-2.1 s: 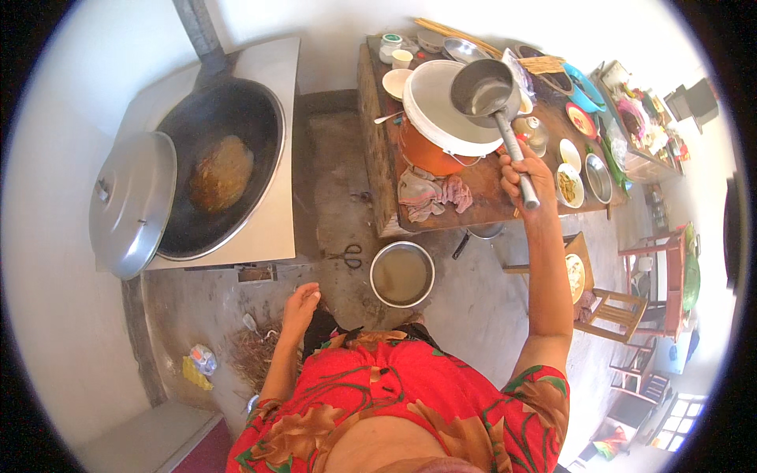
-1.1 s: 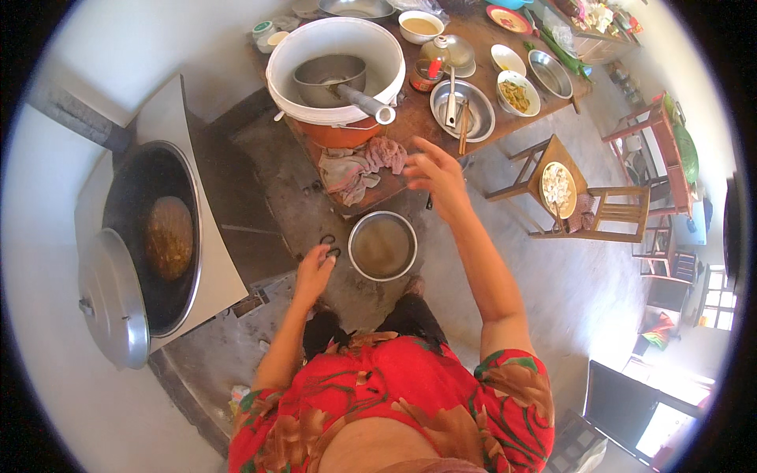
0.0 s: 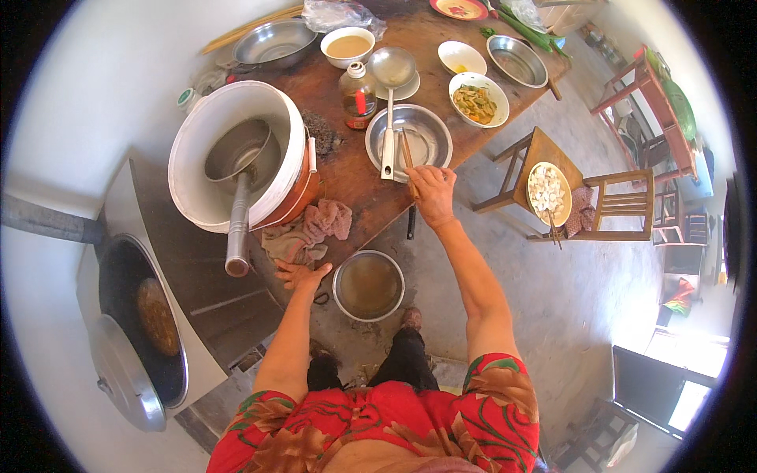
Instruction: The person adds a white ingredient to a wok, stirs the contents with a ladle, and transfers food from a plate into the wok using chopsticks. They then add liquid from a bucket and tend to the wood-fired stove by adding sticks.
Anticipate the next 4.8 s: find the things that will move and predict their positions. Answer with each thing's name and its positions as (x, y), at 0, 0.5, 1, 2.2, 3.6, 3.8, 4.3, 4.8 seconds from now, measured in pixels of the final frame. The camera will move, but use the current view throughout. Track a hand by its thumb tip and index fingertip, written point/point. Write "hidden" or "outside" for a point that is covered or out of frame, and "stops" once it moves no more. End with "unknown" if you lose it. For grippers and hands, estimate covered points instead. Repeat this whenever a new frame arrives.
pair of wooden chopsticks: (409, 161) (542, 183) (487, 170) (523, 218) (255, 378) (239, 355) (161, 382) (161, 389)
white ceramic bowl with floral print: (478, 101) (478, 101) (480, 99) (502, 147) (177, 391) (168, 395) (158, 386) (153, 368)
left hand: (329, 267)/(275, 263) (329, 268)/(275, 264) (328, 270)/(272, 267) (333, 267)/(279, 262) (200, 401)/(194, 368) (184, 405)/(181, 381) (162, 399)/(166, 385) (151, 372)/(157, 368)
right hand: (416, 181)/(413, 169) (556, 177)/(546, 173) (492, 127)/(489, 132) (521, 184)/(528, 184) (222, 347)/(233, 349) (205, 313)/(212, 334) (160, 374)/(173, 375) (170, 384)/(166, 386)

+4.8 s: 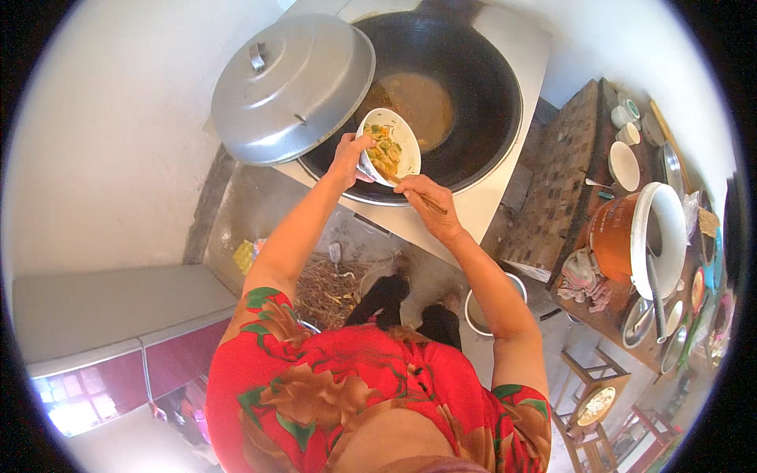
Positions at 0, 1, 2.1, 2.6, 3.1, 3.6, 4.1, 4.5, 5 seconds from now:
pair of wooden chopsticks: (414, 193) (431, 134) (438, 148) (425, 158) (412, 150) (422, 157) (423, 163) (441, 152) (416, 159)
white ceramic bowl with floral print: (388, 147) (384, 139) (382, 137) (381, 134) (376, 137) (376, 135) (369, 137) (365, 141) (365, 144)
left hand: (373, 141)/(365, 140) (382, 129)/(363, 128) (378, 129)/(360, 122) (360, 123)/(354, 117) (370, 128)/(354, 121) (371, 128)/(355, 118) (350, 126)/(342, 125) (341, 133)/(341, 135) (338, 133)/(342, 138)
right hand: (409, 194)/(402, 190) (436, 128)/(427, 133) (447, 137)/(433, 139) (435, 161)/(426, 157) (418, 153)/(413, 150) (434, 156)/(424, 154) (439, 162)/(429, 159) (453, 156)/(446, 151) (417, 165)/(411, 164)

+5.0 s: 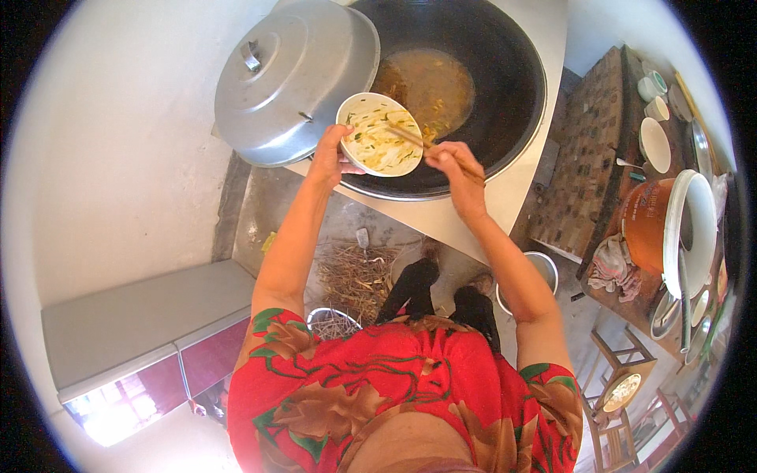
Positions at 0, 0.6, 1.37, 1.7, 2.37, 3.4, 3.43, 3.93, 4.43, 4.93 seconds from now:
pair of wooden chopsticks: (435, 151) (415, 176) (494, 164) (504, 175) (491, 163) (430, 218) (432, 220) (431, 233) (429, 227) (404, 229)
white ceramic bowl with floral print: (380, 135) (381, 135) (376, 131) (375, 139) (416, 150) (433, 143) (434, 145) (435, 157) (437, 149) (412, 148)
long steel ladle with pale handle: hidden hidden hidden hidden hidden (683, 291) (683, 291) (685, 289) (703, 326) hidden
left hand: (348, 127)/(354, 130) (355, 129)/(353, 130) (350, 133)/(352, 130) (348, 149)/(359, 136) (376, 181)/(394, 149) (399, 172)/(411, 139) (402, 174)/(413, 140) (404, 185)/(411, 149) (403, 174)/(410, 143) (367, 173)/(381, 147)
right hand: (437, 158)/(430, 156) (423, 176)/(421, 177) (501, 162)/(495, 159) (514, 178)/(507, 176) (508, 191)/(502, 185) (655, 336)/(652, 329) (657, 333)/(654, 325) (669, 301)/(664, 298) (680, 340)/(678, 336) unknown

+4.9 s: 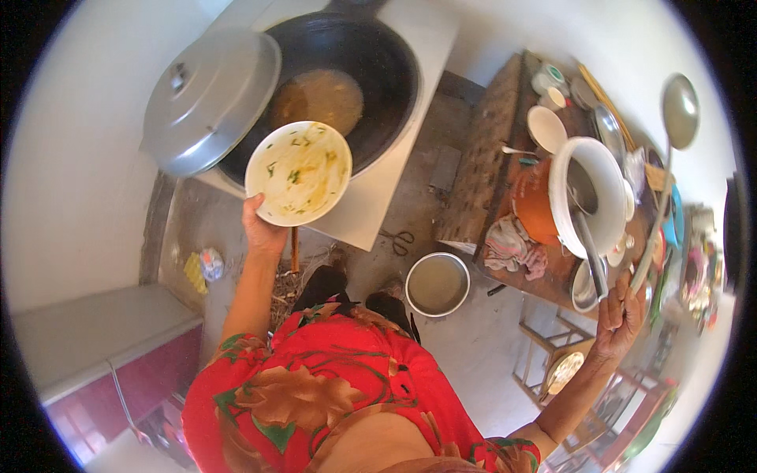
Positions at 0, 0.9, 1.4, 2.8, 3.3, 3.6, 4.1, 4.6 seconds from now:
pair of wooden chopsticks: (295, 242) (286, 247) (283, 235) (292, 212) (279, 194) (286, 196) (256, 189) (255, 201)
white ceramic bowl with floral print: (298, 173) (291, 183) (292, 173) (301, 156) (289, 158) (292, 157) (278, 154) (274, 167)
long steel ladle with pale handle: (665, 189) (402, 101) (372, 127) (332, 147) (365, 141) (375, 152) (369, 168) (364, 161)
left hand: (259, 196)/(274, 173) (261, 204)/(271, 193) (265, 192)/(270, 183) (273, 165)/(284, 168) (268, 160)/(274, 158) (270, 162)/(270, 156) (277, 162)/(248, 145) (270, 174)/(242, 160)
right hand: (633, 290)/(635, 257) (416, 132)/(418, 118) (395, 146)/(395, 136) (418, 240)/(410, 193) (427, 236)/(424, 196) (423, 241)/(422, 205) (410, 246)/(410, 214) (402, 229)/(401, 199)

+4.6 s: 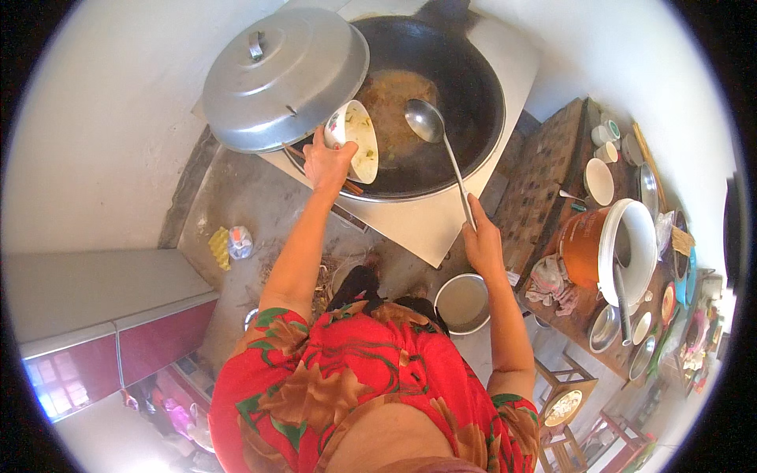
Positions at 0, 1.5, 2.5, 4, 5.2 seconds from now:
pair of wooden chopsticks: (325, 170) (343, 188) (341, 188) (306, 193) (326, 175)
white ceramic bowl with floral print: (352, 141) (359, 150) (350, 147) (327, 156) (345, 147)
long steel ladle with pale handle: (451, 154) (427, 139) (440, 134) (445, 129) (426, 151)
left hand: (349, 146)/(319, 127) (336, 150)/(342, 153) (331, 149)/(324, 146) (318, 163)/(291, 154) (337, 147)/(310, 141)
right hand: (470, 226)/(473, 198) (478, 194)/(471, 169) (486, 228)/(484, 192) (454, 164)/(455, 146) (463, 228)/(461, 193)

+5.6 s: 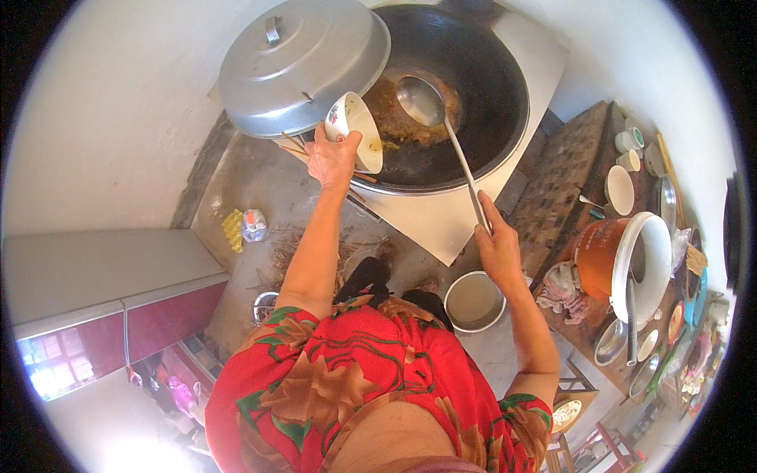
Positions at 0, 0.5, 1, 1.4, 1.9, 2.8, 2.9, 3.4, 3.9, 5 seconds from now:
pair of wooden chopsticks: (331, 164) (334, 168) (328, 207) (310, 213) (309, 232) (450, 340) (461, 347) (561, 372) (568, 400) hidden
white ceramic bowl with floral print: (355, 132) (352, 135) (336, 142) (319, 144) (325, 158) (517, 319) (520, 329) (537, 348) (553, 377) (616, 369)
long steel ladle with pale handle: (455, 142) (454, 151) (449, 154) (441, 158) (429, 154) stops
left hand: (352, 137)/(320, 125) (330, 137)/(320, 132) (295, 154)/(308, 138) (274, 158)/(292, 138) (276, 167)/(299, 146) (501, 295)/(509, 291) (511, 305)/(517, 301) (534, 329)/(535, 329) (560, 356)/(567, 342) (547, 322)/(564, 317)
right hand: (482, 228)/(485, 194) (481, 228)/(478, 196) (474, 212)/(467, 185) (464, 214)/(455, 188) (443, 209)/(451, 191) (478, 319)/(467, 313) (488, 331)/(478, 326) (529, 378)/(523, 363) (544, 394)/(543, 385) (606, 378)/(605, 376)

